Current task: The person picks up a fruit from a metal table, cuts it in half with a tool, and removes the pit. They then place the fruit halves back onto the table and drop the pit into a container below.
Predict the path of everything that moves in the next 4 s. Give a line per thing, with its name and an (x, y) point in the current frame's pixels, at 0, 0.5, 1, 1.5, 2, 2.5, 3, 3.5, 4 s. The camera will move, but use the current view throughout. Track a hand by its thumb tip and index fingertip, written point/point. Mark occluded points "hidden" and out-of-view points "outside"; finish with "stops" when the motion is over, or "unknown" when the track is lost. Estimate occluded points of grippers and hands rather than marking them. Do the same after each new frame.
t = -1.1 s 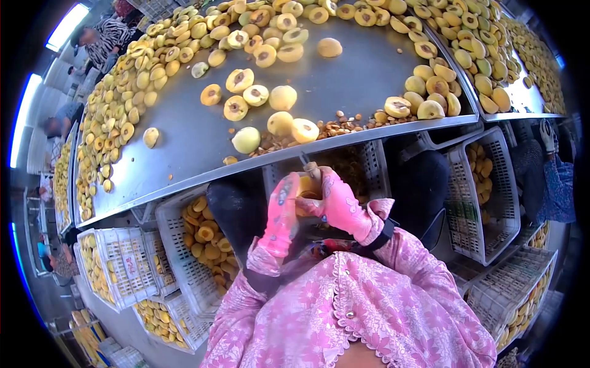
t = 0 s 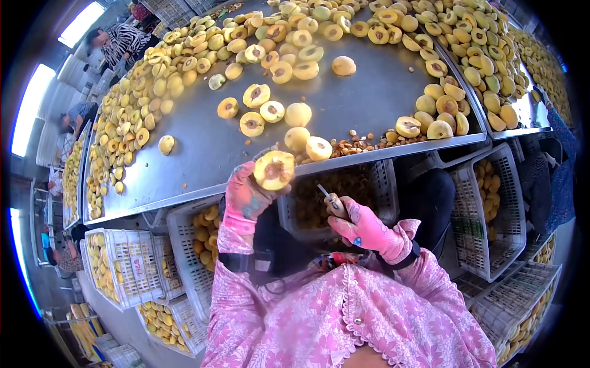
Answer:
wooden-handled pitting tool: (334, 202) (339, 203) (357, 197) (358, 200) (349, 216) (344, 218) (333, 216) (327, 213) (325, 213)
greenish-yellow peach half: (274, 170) (316, 199) (332, 197) (326, 203) (328, 205) (330, 206) (323, 204) stops
left hand: (248, 162)/(276, 150) (296, 187)/(313, 178) (318, 201)/(326, 176) (314, 189)/(327, 181) (314, 193)/(329, 182) (319, 197)/(330, 187) (323, 193)/(322, 187) (317, 190)/(318, 183) (318, 188)/(322, 182)
right hand: (333, 222)/(336, 210) (329, 224)/(338, 207) (343, 212)/(348, 203) (354, 222)/(357, 212) (345, 235)/(352, 225) (340, 230)/(344, 225) (334, 220)/(335, 225) (326, 230)/(331, 229) (323, 229)/(330, 232)

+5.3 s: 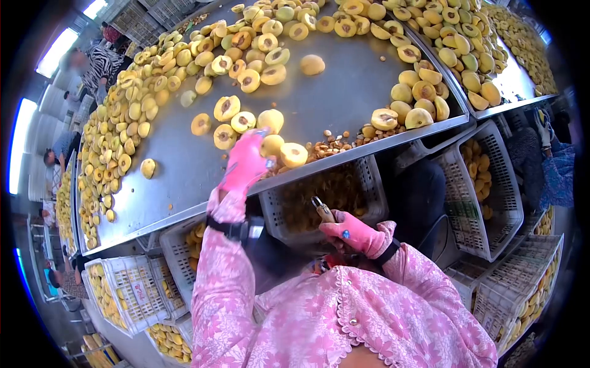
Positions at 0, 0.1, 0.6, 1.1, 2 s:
wooden-handled pitting tool: (324, 212) (327, 208) (318, 214) (342, 199) (327, 223)
yellow peach half: (272, 145) (275, 141) (278, 189) (308, 214) (314, 211)
left hand: (270, 158)/(268, 129) (272, 151)/(276, 127) (253, 177)/(280, 167) (305, 223)/(311, 200) (299, 205)/(310, 195)
right hand: (321, 227)/(327, 229) (324, 223)/(330, 225) (319, 237)/(320, 228) (332, 218)/(333, 204) (324, 240)/(329, 228)

